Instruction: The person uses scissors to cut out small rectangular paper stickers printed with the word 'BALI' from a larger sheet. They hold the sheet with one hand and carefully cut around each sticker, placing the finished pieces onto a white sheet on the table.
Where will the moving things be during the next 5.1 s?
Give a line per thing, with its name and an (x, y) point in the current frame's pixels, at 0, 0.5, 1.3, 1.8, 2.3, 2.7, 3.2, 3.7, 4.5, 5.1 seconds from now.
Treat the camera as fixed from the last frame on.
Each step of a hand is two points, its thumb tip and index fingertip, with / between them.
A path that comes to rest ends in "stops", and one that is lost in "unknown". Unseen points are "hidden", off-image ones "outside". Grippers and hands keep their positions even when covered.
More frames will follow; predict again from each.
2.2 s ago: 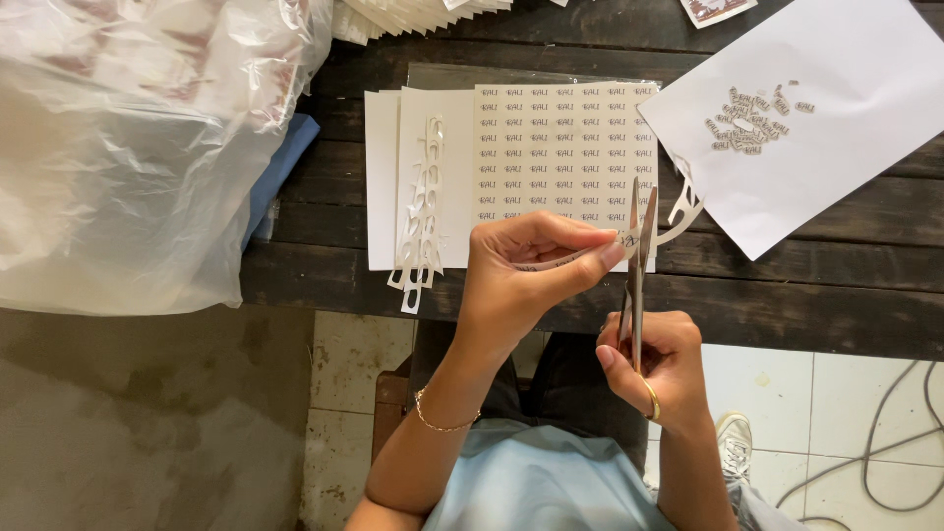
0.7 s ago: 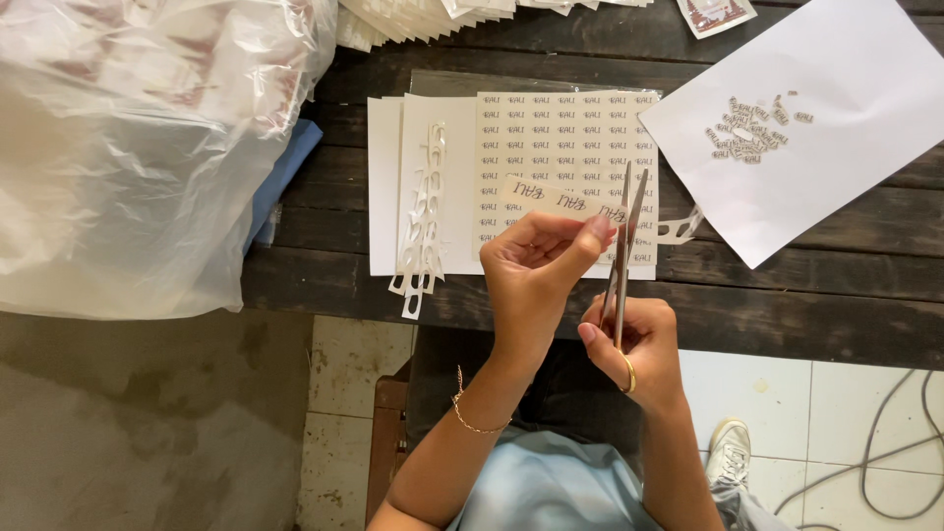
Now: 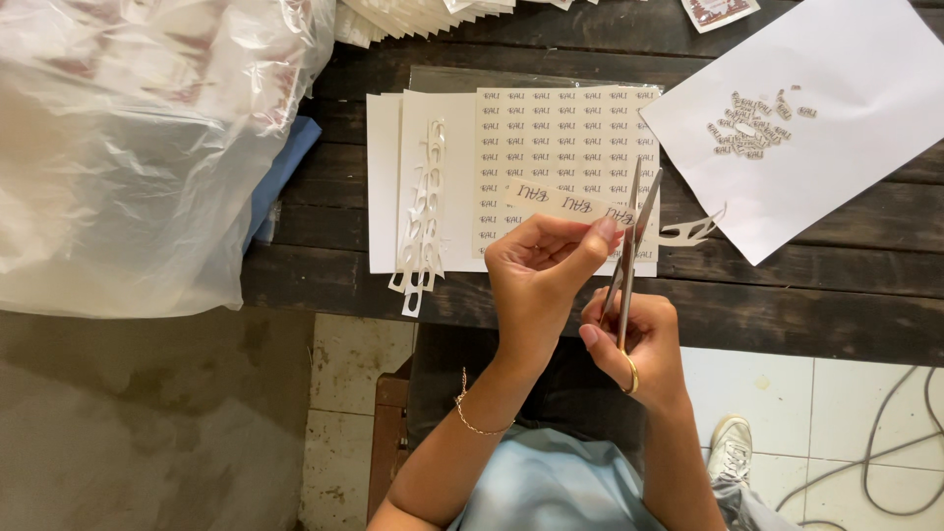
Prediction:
steel scissors with gold handles: (628, 260) (631, 261) (635, 267) (632, 272) (638, 284) stops
narrow strip of BALI stickers: (587, 208) (590, 212) (591, 201) (600, 190) (614, 203) (617, 197) (633, 202) (628, 189) (634, 194) (639, 196)
left hand: (619, 224)/(601, 230) (621, 229)/(602, 231) (621, 231)/(601, 221) (614, 228)/(598, 213) (619, 240)/(602, 228) (614, 237)/(599, 214) (616, 241)/(605, 217) (616, 234)/(595, 182) (624, 243)/(607, 193) (615, 248)/(617, 206)
right hand: (576, 322)/(591, 344) (577, 325)/(594, 342) (588, 325)/(607, 349) (591, 331)/(610, 354) (599, 347)/(625, 366) (601, 346)/(623, 365) (599, 347)/(621, 364) (597, 337)/(617, 356) (594, 339)/(615, 358) (600, 343)/(637, 367)

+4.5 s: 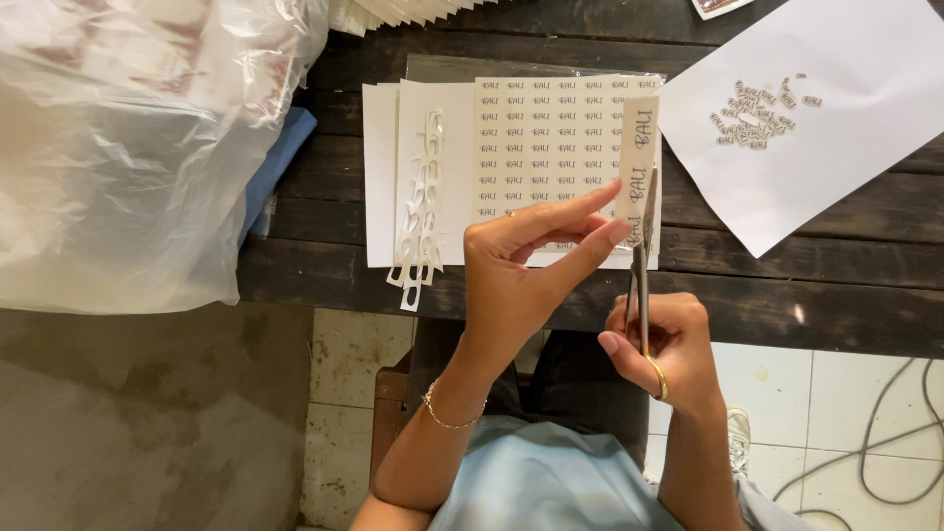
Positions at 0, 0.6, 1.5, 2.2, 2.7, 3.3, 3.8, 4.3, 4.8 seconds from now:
narrow strip of BALI stickers: (637, 184) (642, 186) (663, 180) (661, 198) (670, 212) (662, 228) (652, 237) (655, 244) (632, 237)
left hand: (626, 235)/(609, 183) (618, 240)/(619, 196) (607, 222)/(597, 174) (609, 214)/(606, 229) (619, 229)/(612, 233) (617, 214)/(611, 223) (627, 216)/(616, 214) (629, 227)/(621, 226) (613, 230)/(609, 227)
right hand: (595, 332)/(616, 351) (601, 336)/(639, 360) (592, 325)/(625, 349) (589, 322)/(622, 353) (593, 327)/(624, 352) (601, 328)/(644, 353) (597, 325)/(618, 353) (598, 336)/(619, 354) (606, 336)/(631, 358)

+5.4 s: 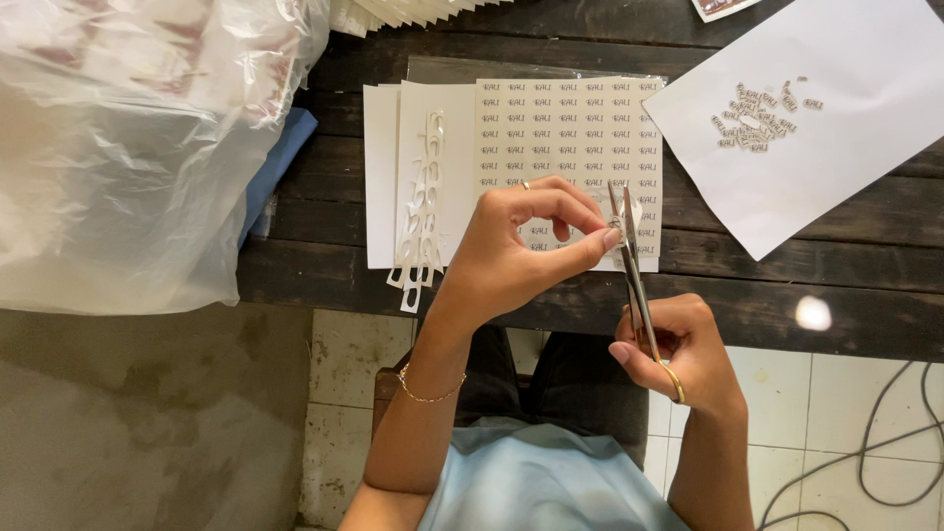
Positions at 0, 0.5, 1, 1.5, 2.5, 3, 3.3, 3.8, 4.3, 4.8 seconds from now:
steel scissors with gold handles: (633, 279) (633, 271) (635, 273) (629, 270) (625, 268) (619, 251) (610, 238) (723, 176) (760, 186) (795, 198)
narrow strip of BALI stickers: (627, 243) (620, 251) (620, 248) (615, 242) (593, 245) (587, 211) (584, 191) (572, 117) stops
small single BALI sticker: hidden hidden hidden hidden hidden hidden hidden (609, 217) (633, 251) (639, 261)
left hand: (608, 243)/(608, 238) (610, 234)/(608, 229) (613, 235)/(611, 233) (606, 231)/(605, 231) (595, 227)/(593, 228) (582, 208)/(583, 212) (579, 198)/(579, 199) (602, 221)/(599, 219) (608, 251)/(623, 245) (631, 269)/(626, 264)
right hand: (608, 348)/(631, 362) (607, 331)/(630, 355) (609, 339)/(624, 354) (606, 333)/(626, 354) (622, 328)/(649, 352) (627, 312)/(657, 330) (610, 298)/(637, 318) (623, 240)/(620, 235) (637, 262)/(636, 265) (665, 272)/(649, 274)

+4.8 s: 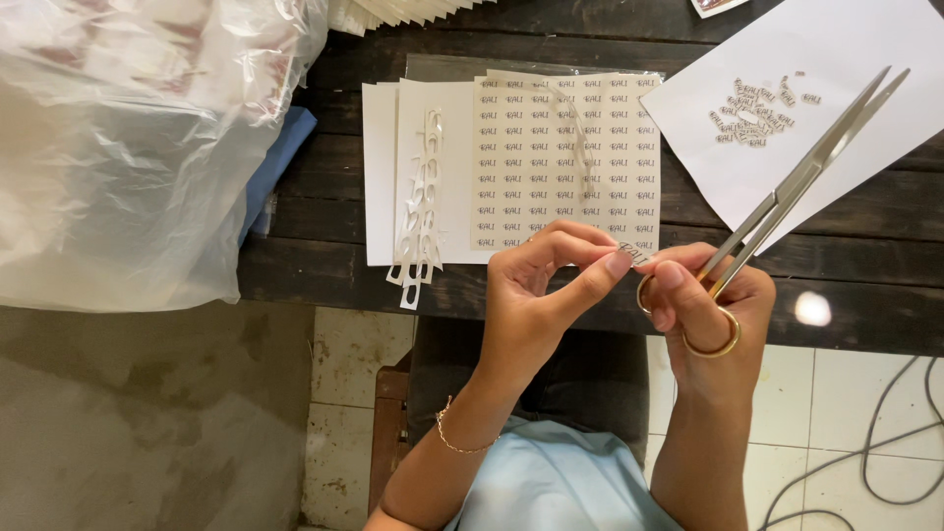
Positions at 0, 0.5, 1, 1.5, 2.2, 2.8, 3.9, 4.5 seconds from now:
steel scissors with gold handles: (789, 189) (787, 199) (674, 296) (662, 319) stops
small single BALI sticker: (634, 254) (640, 261) (643, 279) (647, 292) stops
left hand: (626, 261)/(621, 256) (634, 269)/(629, 260) (633, 286)/(631, 278) (639, 301)/(621, 295) (639, 303)/(637, 286) (635, 296)/(636, 284) (638, 293)/(634, 279) (635, 288)/(637, 279)
right hand: (661, 265)/(645, 268) (641, 272)/(639, 273) (611, 413)/(630, 382) (619, 438)/(640, 393) (633, 449)/(644, 399) (626, 445)/(642, 400) (625, 437)/(650, 403) (633, 434)/(655, 407)

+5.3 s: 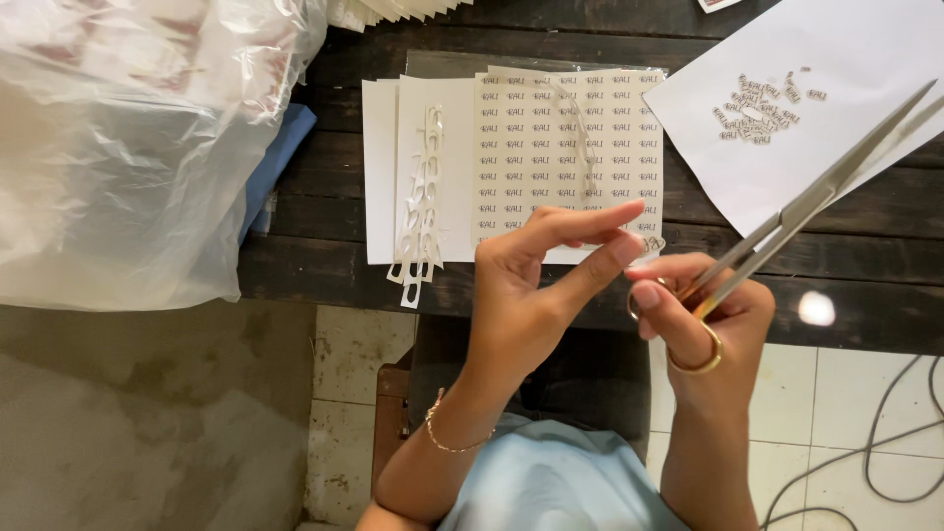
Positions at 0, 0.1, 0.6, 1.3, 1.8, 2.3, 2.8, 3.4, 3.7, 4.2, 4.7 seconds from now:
steel scissors with gold handles: (798, 211) (794, 197) (746, 182) (709, 164) (860, 51) (884, 42) (784, 49) (856, 39) (622, 94) (601, 204) (796, 185)
narrow strip of BALI stickers: (574, 108) (574, 108) (574, 108) (574, 108) (574, 108) (574, 108) (574, 108) (574, 108) (574, 108) (557, 173) (564, 194)
small single BALI sticker: (651, 245) (644, 234) (636, 243) (610, 225) (788, 103) (809, 97) (746, 115) hidden hidden hidden hidden
left hand: (633, 249)/(633, 210) (626, 245)/(620, 210) (604, 237)/(614, 204) (601, 230)/(571, 199) (497, 250)/(512, 243) (498, 249)/(514, 244) (497, 250)/(514, 245) (500, 247)/(517, 244) (557, 238)/(570, 214) (507, 151)/(530, 148) (564, 182)/(599, 177)
right hand: (640, 280)/(638, 275) (631, 262)/(629, 263) (636, 248)/(638, 258) (610, 233)/(617, 235) (790, 105)/(798, 116) (810, 100)/(816, 99) (745, 112)/(777, 144) (771, 95)/(779, 105) (575, 157)/(608, 148) (639, 210)/(634, 206) (656, 221)/(687, 240)

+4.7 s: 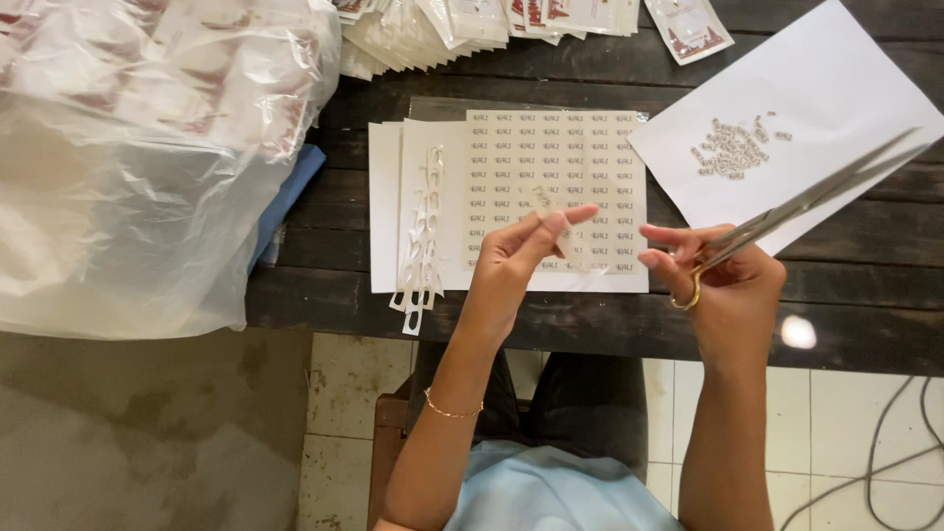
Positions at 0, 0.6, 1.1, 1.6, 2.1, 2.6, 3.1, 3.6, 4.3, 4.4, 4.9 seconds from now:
steel scissors with gold handles: (767, 221) (798, 236) (637, 309) (630, 317) (650, 309) (646, 314) (647, 323) (640, 327) (643, 302) (643, 303) (647, 312)
narrow strip of BALI stickers: (561, 229) (613, 278) (613, 253) (626, 271) (637, 286) (634, 286) (632, 292) (620, 296) (617, 271) (613, 270) (610, 284)
left hand: (560, 218)/(591, 213) (610, 282)/(607, 270) (599, 265)/(595, 249) (616, 283)/(603, 267) (630, 298)/(627, 278) (630, 298)/(623, 278) (626, 300)/(626, 284) (612, 305)/(620, 287) (616, 289)/(596, 307) (611, 283)/(596, 298) (620, 294)/(605, 314)
right hand: (645, 253)/(673, 271) (612, 287)/(653, 290) (600, 416)/(619, 389) (597, 423)/(617, 401) (613, 424)/(608, 397) (600, 418)/(616, 401) (607, 421)/(628, 415) (611, 425)/(642, 421) (585, 389)/(614, 403) (583, 391)/(614, 403) (599, 411)/(622, 405)

